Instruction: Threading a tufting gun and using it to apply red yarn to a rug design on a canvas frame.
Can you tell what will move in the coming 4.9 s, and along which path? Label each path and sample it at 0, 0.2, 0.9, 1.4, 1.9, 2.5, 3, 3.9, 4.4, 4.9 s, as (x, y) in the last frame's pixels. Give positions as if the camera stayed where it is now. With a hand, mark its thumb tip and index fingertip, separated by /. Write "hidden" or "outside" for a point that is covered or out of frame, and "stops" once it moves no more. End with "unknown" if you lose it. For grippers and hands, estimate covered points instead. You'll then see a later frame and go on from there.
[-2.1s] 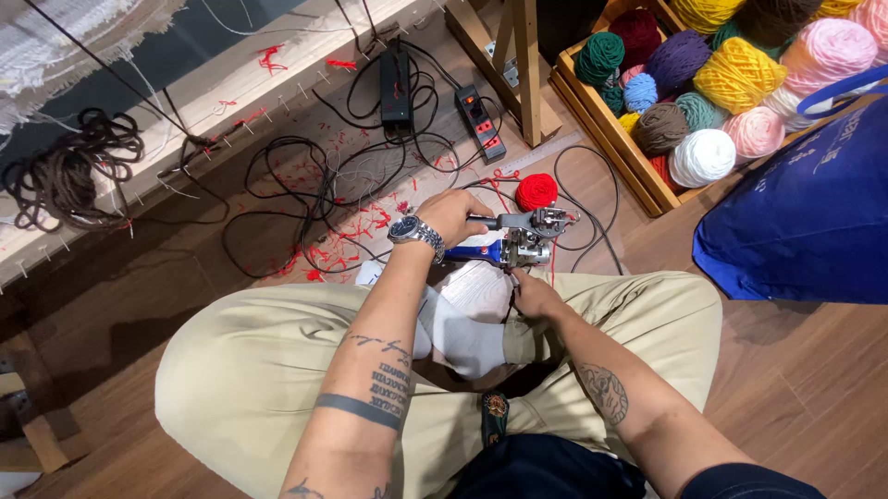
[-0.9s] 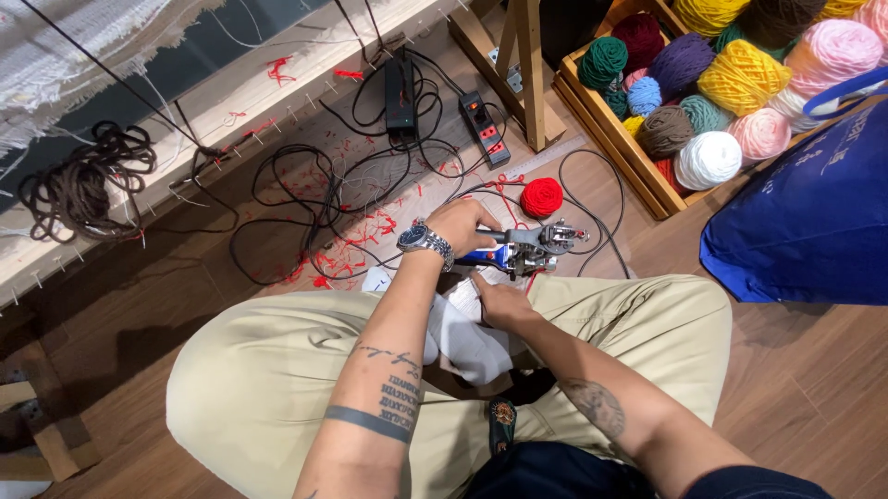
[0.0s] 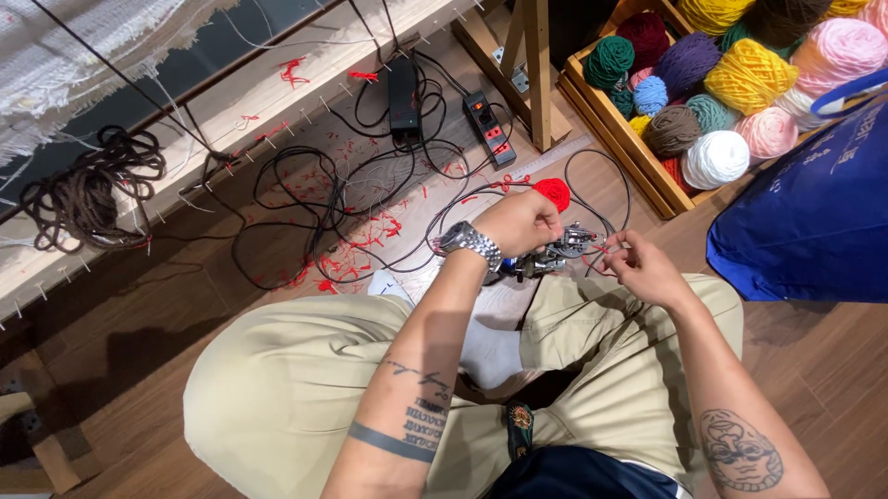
red yarn strand: (599, 252) (600, 252) (605, 236) (607, 227) (626, 239) (695, 271) (696, 284) (755, 288) (740, 289) (688, 274)
left hand: (552, 239)/(553, 241) (559, 239)/(557, 242) (561, 240)/(562, 244) (564, 247)/(567, 245) (558, 242)/(564, 244) (565, 241)/(573, 243) (580, 253)/(589, 235) (638, 260)/(644, 245) (643, 272)/(630, 264) (625, 242)/(614, 245)
right hand: (614, 264)/(605, 247) (612, 260)/(606, 244) (615, 249)/(613, 235) (617, 243)/(616, 233) (601, 250)/(600, 238) (589, 252)/(591, 237) (613, 247)/(609, 243) (658, 267)/(653, 250) (663, 265)/(652, 258) (634, 256)/(633, 241)

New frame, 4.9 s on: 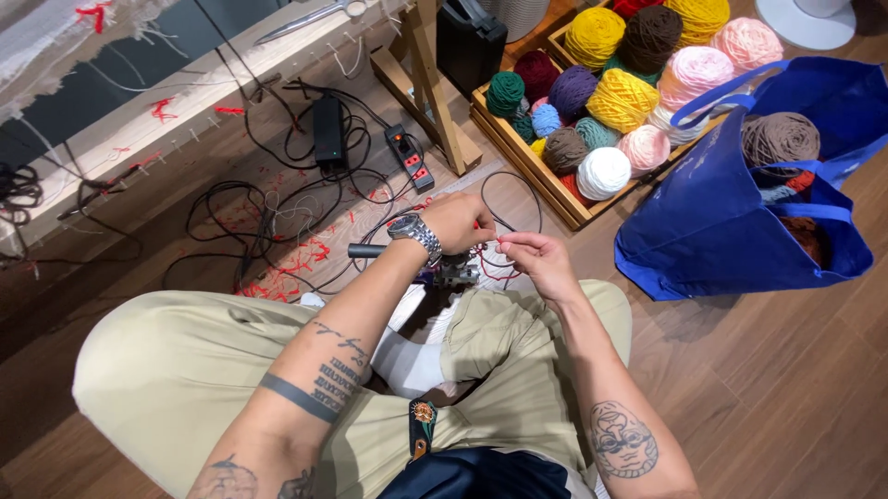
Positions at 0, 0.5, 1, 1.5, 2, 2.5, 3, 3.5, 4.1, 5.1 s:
wire threader with red tassel: hidden (430, 248) (418, 264) (374, 245) (379, 242) (361, 229) (271, 193) (204, 162) outside outside
red yarn strand: (493, 245) (479, 244) (470, 238) (466, 238) (466, 236) (465, 233) (472, 232) (469, 239) stops
left hand: (490, 235)/(485, 239) (439, 243)/(436, 234) (426, 240)/(426, 238) (407, 227)/(405, 228) (403, 228)/(401, 228) (374, 218)/(380, 216) (276, 161)/(281, 156) (194, 117)/(195, 97) outside (410, 249)/(405, 179)
right hand: (501, 247)/(502, 235) (489, 244)/(489, 233) (478, 241)/(479, 229) (464, 251)/(466, 226) (458, 248)/(460, 226) (459, 247)/(464, 225) (485, 243)/(484, 231) (317, 78)/(314, 68) outside (341, 69)/(350, 43)

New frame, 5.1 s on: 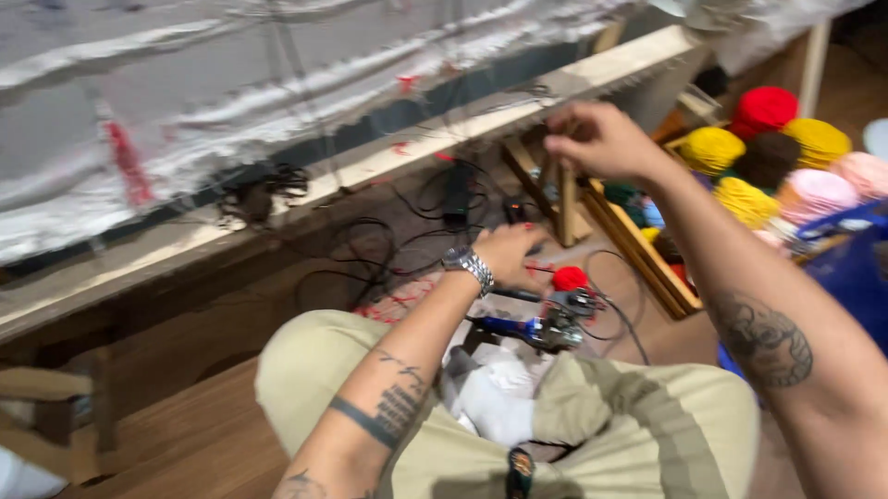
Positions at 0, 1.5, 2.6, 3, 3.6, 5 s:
silver and blue tufting gun: (558, 323) (590, 257) (591, 248) (593, 244) (590, 233) (581, 236)
red yarn strand: (597, 301) (593, 206) (559, 181) (553, 172) (538, 161) (539, 163)
left hand: (546, 297)/(548, 238) (507, 228)/(496, 240) (508, 225)/(499, 237) (503, 223)/(500, 237) (496, 222)/(498, 232) (501, 218)/(499, 227)
right hand: (542, 150)/(549, 132) (599, 241)/(598, 225) (655, 242)/(646, 256) (678, 253)/(676, 266) (681, 250)/(678, 261) (572, 178)/(544, 159)

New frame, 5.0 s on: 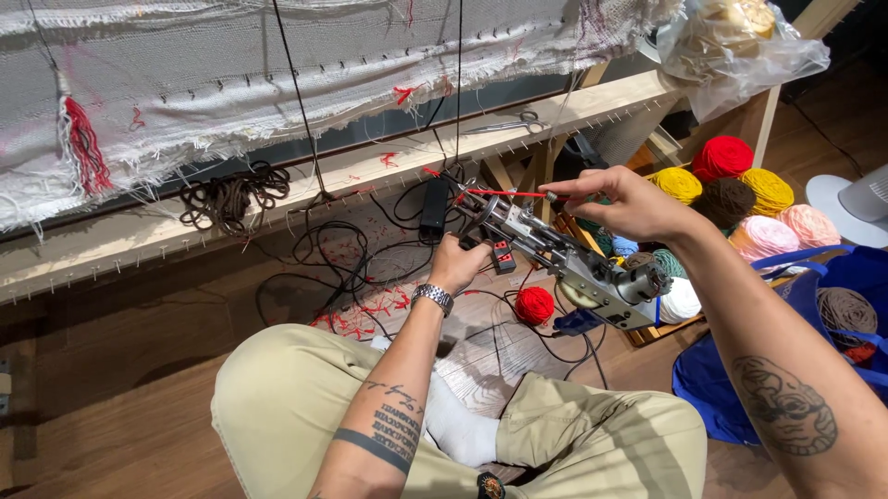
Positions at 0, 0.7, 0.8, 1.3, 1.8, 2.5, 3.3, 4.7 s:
silver and blue tufting gun: (572, 269) (586, 246) (593, 229) (664, 187) (793, 114) (807, 101) (710, 87) (703, 77)
red yarn strand: (534, 194) (500, 165) (489, 152) (515, 99) (608, 159) (648, 181) (614, 162) (530, 128)
black power cord: (597, 360) (597, 360) (597, 360) (597, 360) (597, 360) (706, 328) (739, 315) (780, 312)
left hand: (492, 245)/(489, 254) (481, 230)/(482, 235) (477, 227)/(481, 229) (527, 205)/(525, 206) (612, 154)/(626, 141) (610, 96)/(615, 94) (550, 91)/(553, 95) (552, 124)/(547, 101)
right hand: (570, 213)/(543, 191) (684, 218)/(653, 201) (686, 264)/(656, 246) (683, 249)/(687, 237) (834, 201)/(826, 183) (655, 306)/(662, 313) (755, 303)/(768, 328) (760, 134)/(734, 158)

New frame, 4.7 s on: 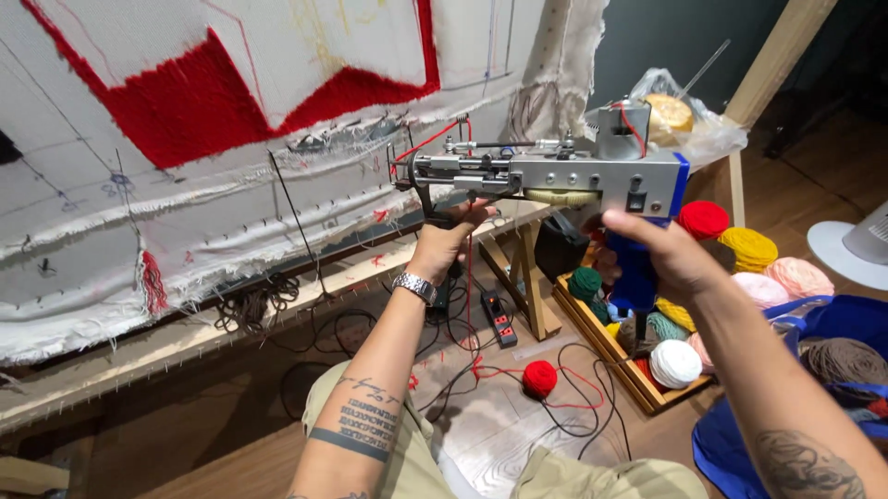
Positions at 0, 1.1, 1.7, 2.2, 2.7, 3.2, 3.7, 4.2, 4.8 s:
silver and blue tufting gun: (576, 176) (600, 157) (594, 126) (590, 118) (561, 114) (546, 123) (541, 115) (538, 109) (542, 98)
red yarn strand: (469, 222) (509, 171) (510, 147) (500, 145) (481, 133) (478, 132) (475, 120) (480, 118) (475, 6)
left hand: (483, 218)/(480, 200) (505, 153)/(499, 174) (496, 124)/(490, 149) (493, 122)/(488, 146) (453, 127)/(438, 138) (418, 116)/(406, 122) (415, 109)/(405, 115) (414, 105)/(403, 109) (407, 88)/(395, 86)
right hand: (610, 216)/(605, 233) (604, 221)/(603, 217) (596, 197)/(597, 187) (591, 189)/(594, 178) (556, 168)/(568, 193) (533, 178)/(538, 200) (530, 166)/(535, 189) (525, 159)/(531, 188) (528, 152)/(533, 176)

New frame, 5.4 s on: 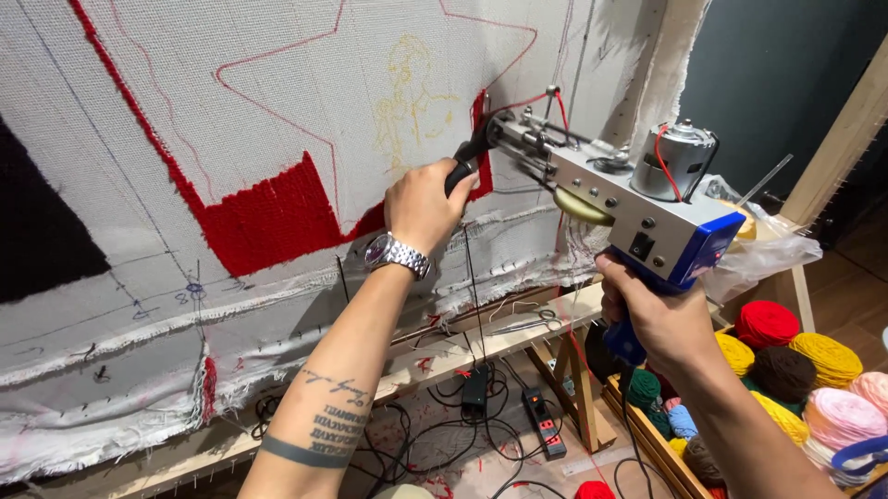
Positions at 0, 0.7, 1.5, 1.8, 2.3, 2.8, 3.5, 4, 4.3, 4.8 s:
silver and blue tufting gun: (617, 198) (615, 180) (668, 181) (719, 199) (747, 212) (804, 209) (835, 229) (719, 265) (698, 272) (689, 266)
red yarn strand: (563, 118) (557, 99) (561, 196) (600, 218) (609, 226) (627, 227) (646, 241) (598, 283) (583, 291) (575, 290)
left hand: (470, 181)/(459, 176) (468, 164)/(454, 157) (538, 197)/(544, 196) (582, 219)/(591, 219) (605, 237)/(609, 237) (626, 233)/(629, 233) (649, 246)/(645, 248) (598, 301)/(596, 302) (583, 315)/(583, 315) (587, 313)/(576, 315)
right hand: (605, 257)/(613, 288) (601, 241)/(607, 264) (670, 268)/(671, 248) (731, 293)/(722, 271) (774, 311)/(768, 286) (819, 328)/(810, 295) (844, 347)/(804, 321) (756, 360)/(759, 323) (742, 365)/(727, 320) (728, 359)/(718, 323)

